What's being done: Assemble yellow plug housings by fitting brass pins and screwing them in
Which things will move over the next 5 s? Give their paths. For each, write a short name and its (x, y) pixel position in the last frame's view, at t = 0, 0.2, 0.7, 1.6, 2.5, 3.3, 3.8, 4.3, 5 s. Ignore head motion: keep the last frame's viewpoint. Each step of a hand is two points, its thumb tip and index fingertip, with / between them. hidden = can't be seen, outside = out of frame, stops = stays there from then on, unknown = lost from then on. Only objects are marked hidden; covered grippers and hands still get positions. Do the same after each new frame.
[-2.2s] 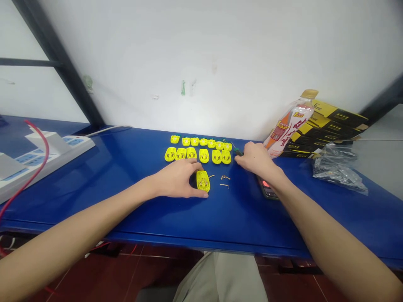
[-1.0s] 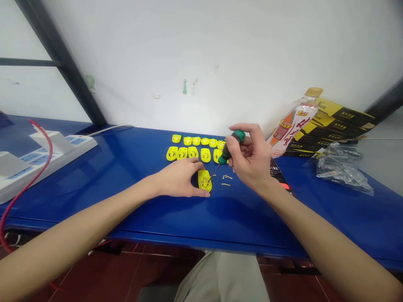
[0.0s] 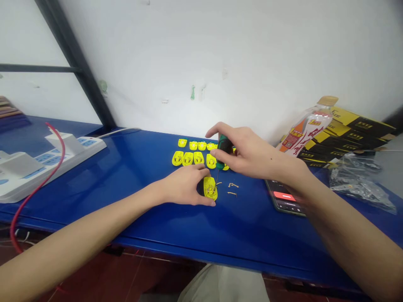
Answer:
right hand: (213, 150)/(208, 140) (218, 148)/(219, 144) (219, 151)/(220, 143) (219, 156)/(220, 147) (217, 152)/(216, 141) (220, 155)/(212, 141) (217, 155)/(215, 144) (222, 159)/(212, 146) (222, 161)/(213, 149)

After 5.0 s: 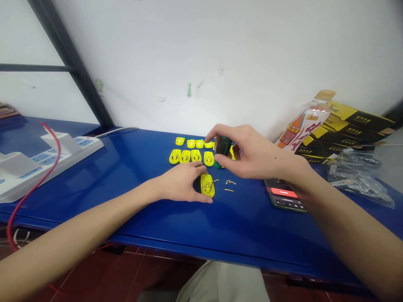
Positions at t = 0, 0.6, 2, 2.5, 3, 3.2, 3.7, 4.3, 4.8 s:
left hand: (214, 202)/(208, 179) (215, 202)/(202, 183) (214, 201)/(210, 178) (211, 192)/(206, 180) (212, 200)/(211, 177) stops
right hand: (218, 158)/(208, 146) (215, 152)/(209, 142) (212, 154)/(209, 144) (209, 156)/(207, 145) (211, 152)/(208, 141) (210, 152)/(209, 142) (210, 152)/(210, 143) (213, 146)/(217, 141) (209, 155)/(208, 146)

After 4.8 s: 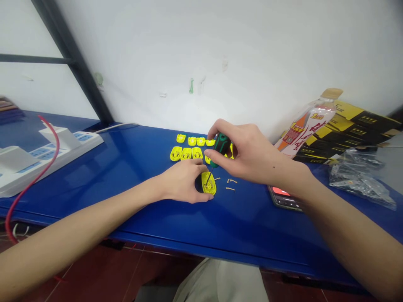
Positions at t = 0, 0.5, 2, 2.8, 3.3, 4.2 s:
green and black screwdriver: (215, 160) (217, 158) (226, 151) (223, 154) stops
left hand: (214, 197)/(208, 178) (214, 197)/(212, 174) (204, 181)/(203, 185) (203, 183)/(204, 187) (204, 187)/(211, 172) (207, 190)/(205, 180)
right hand: (212, 153)/(211, 144) (215, 147)/(215, 139) (223, 139)/(222, 131) (221, 142)/(220, 134) (219, 146)/(217, 139) (217, 145)/(215, 136)

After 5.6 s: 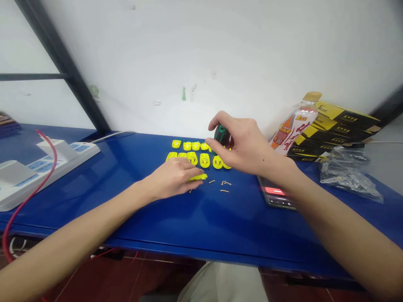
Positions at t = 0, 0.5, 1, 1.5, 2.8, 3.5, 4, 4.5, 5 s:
yellow plug housing: (197, 177) (183, 194) (182, 197) (182, 194) (183, 183) (202, 185) (203, 180) (204, 176) (204, 177)
green and black screwdriver: (217, 146) (215, 148) (235, 152) (238, 170) (231, 160) stops
small brass screw: (191, 191) hidden hidden hidden hidden (203, 167) (203, 169) (202, 171) (202, 173)
left hand: (203, 181)/(202, 175) (189, 201)/(192, 197) (186, 207)/(192, 203) (180, 193)/(197, 199) (185, 185)/(191, 173) (205, 191)/(203, 171) (208, 196)/(204, 174) (207, 192)/(206, 168) (207, 192)/(206, 168)
right hand: (215, 140)/(211, 133) (212, 143)/(209, 135) (228, 139)/(231, 136) (235, 161)/(238, 161) (202, 177)/(198, 180) (208, 165)/(208, 167) (206, 169)/(205, 166) (206, 170)/(204, 174) (205, 171)/(204, 176)

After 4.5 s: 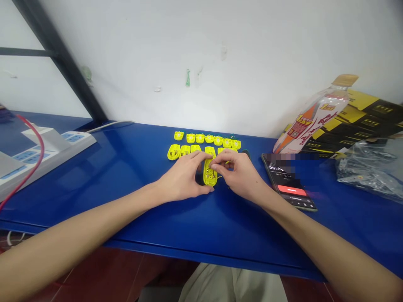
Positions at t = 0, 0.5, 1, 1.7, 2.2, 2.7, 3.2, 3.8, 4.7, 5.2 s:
yellow plug housing: (210, 172) (211, 173) (210, 172) (211, 171) (211, 171) (211, 172) (210, 172) (211, 172) (213, 190) (215, 197)
green and black screwdriver: (246, 155) (246, 155) (246, 155) (246, 155) (246, 155) (246, 155) (246, 155) (246, 155) (249, 166) (251, 149)
left hand: (214, 190)/(213, 163) (214, 190)/(213, 163) (214, 188)/(213, 163) (214, 187)/(214, 162) (215, 188)/(214, 161) (215, 188)/(214, 163) (214, 189)/(215, 161) (215, 188)/(215, 162) (222, 212)/(213, 181) (221, 220)/(218, 187)
right hand: (213, 165)/(211, 170) (212, 166)/(211, 172) (212, 168)/(209, 170) (222, 168)/(209, 173) (221, 169)/(212, 176) (219, 170)/(209, 176) (221, 171)/(210, 177) (224, 170)/(211, 174) (246, 154)/(253, 150) (261, 129)/(261, 119)

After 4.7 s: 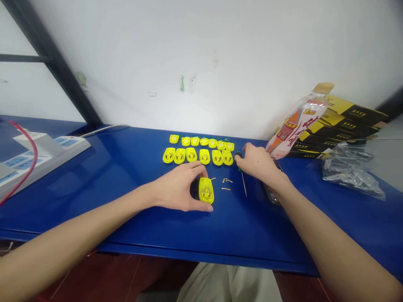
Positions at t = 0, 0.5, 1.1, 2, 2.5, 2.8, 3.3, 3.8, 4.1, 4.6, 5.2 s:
green and black screwdriver: (241, 167) (240, 151) (221, 165) (219, 165) (219, 169) (214, 168) (214, 169) (215, 169) (214, 170) (214, 170) (216, 172)
right hand: (238, 156)/(244, 152) (249, 132)/(249, 123) (229, 148)/(234, 130) (224, 151)/(230, 132) (217, 156)/(228, 122) (222, 154)/(218, 121) (220, 157)/(215, 127) (220, 158)/(216, 130) (221, 157)/(216, 131) (220, 159)/(212, 130) (217, 161)/(215, 133)

